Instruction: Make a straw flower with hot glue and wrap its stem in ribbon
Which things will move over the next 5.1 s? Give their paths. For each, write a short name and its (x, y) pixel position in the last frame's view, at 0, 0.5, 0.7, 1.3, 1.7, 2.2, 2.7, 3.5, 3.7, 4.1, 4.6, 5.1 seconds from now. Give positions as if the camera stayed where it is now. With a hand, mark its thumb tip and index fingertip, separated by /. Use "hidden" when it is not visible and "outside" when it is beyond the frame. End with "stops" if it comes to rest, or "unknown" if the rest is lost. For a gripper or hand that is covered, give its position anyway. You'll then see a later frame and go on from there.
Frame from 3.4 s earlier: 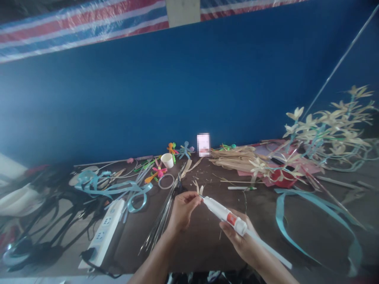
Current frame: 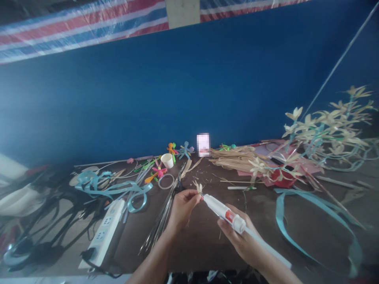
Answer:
white hot glue gun: (227, 215) (226, 213) (225, 214) (224, 215) (224, 216) (225, 222) stops
right hand: (221, 222)/(223, 225) (220, 220)/(222, 222) (218, 221)/(223, 226) (217, 222)/(224, 229) (218, 223)/(226, 229) (219, 228)/(225, 231) (219, 224)/(228, 230) (219, 224)/(228, 231) (218, 224)/(228, 231) (219, 225)/(228, 232) stops

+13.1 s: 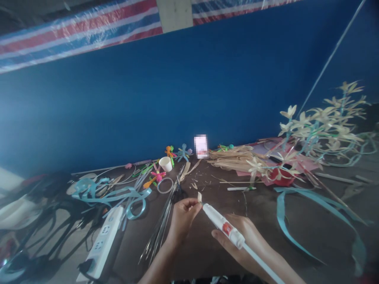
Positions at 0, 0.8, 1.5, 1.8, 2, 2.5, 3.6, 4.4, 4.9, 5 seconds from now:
white hot glue gun: (225, 226) (225, 227) (232, 216) (231, 215) (231, 215) (231, 213) (227, 212) (226, 215) stops
right hand: (217, 231)/(229, 238) (217, 229)/(230, 237) (231, 211)/(228, 229) (234, 205)/(230, 230) (234, 205)/(229, 229) (235, 202)/(230, 227) (229, 208)/(224, 228) (226, 214)/(225, 231) stops

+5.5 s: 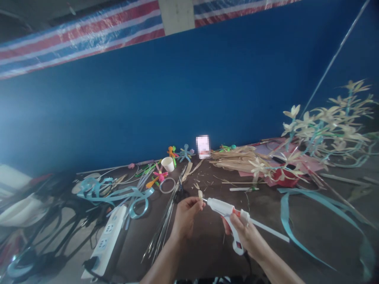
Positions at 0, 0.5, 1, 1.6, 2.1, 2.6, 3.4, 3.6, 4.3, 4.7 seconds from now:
white hot glue gun: (230, 215) (230, 215) (231, 215) (231, 215) (232, 214) (231, 217) (230, 221) (231, 223) (231, 226) (230, 228)

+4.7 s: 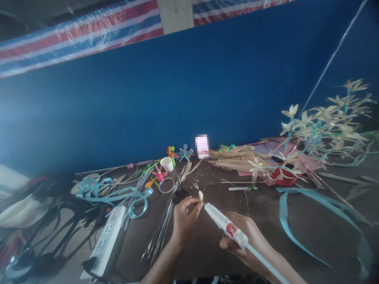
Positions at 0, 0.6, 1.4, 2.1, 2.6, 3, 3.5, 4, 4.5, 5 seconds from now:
white hot glue gun: (228, 227) (228, 229) (229, 229) (229, 232) (234, 227) (231, 216) (228, 215) (218, 221) stops
small straw flower: (201, 196) (201, 196) (201, 196) (201, 197) (200, 196) (198, 194) (202, 193) (207, 196) stops
left hand: (201, 204)/(202, 203) (200, 204)/(202, 203) (201, 204)/(202, 203) (201, 205)/(202, 204) (202, 204)/(201, 203) (200, 202)/(198, 201) (204, 199)/(204, 200) (206, 203)/(208, 201) (207, 204)/(210, 203) (207, 203)/(211, 202)
right hand: (219, 239)/(234, 238) (218, 248)/(232, 239) (219, 247)/(231, 238) (218, 249)/(232, 240) (221, 239)/(234, 235) (236, 223)/(237, 216) (225, 214)/(224, 203) (210, 203)/(210, 203) (211, 203)/(211, 205) (211, 200)/(214, 207)

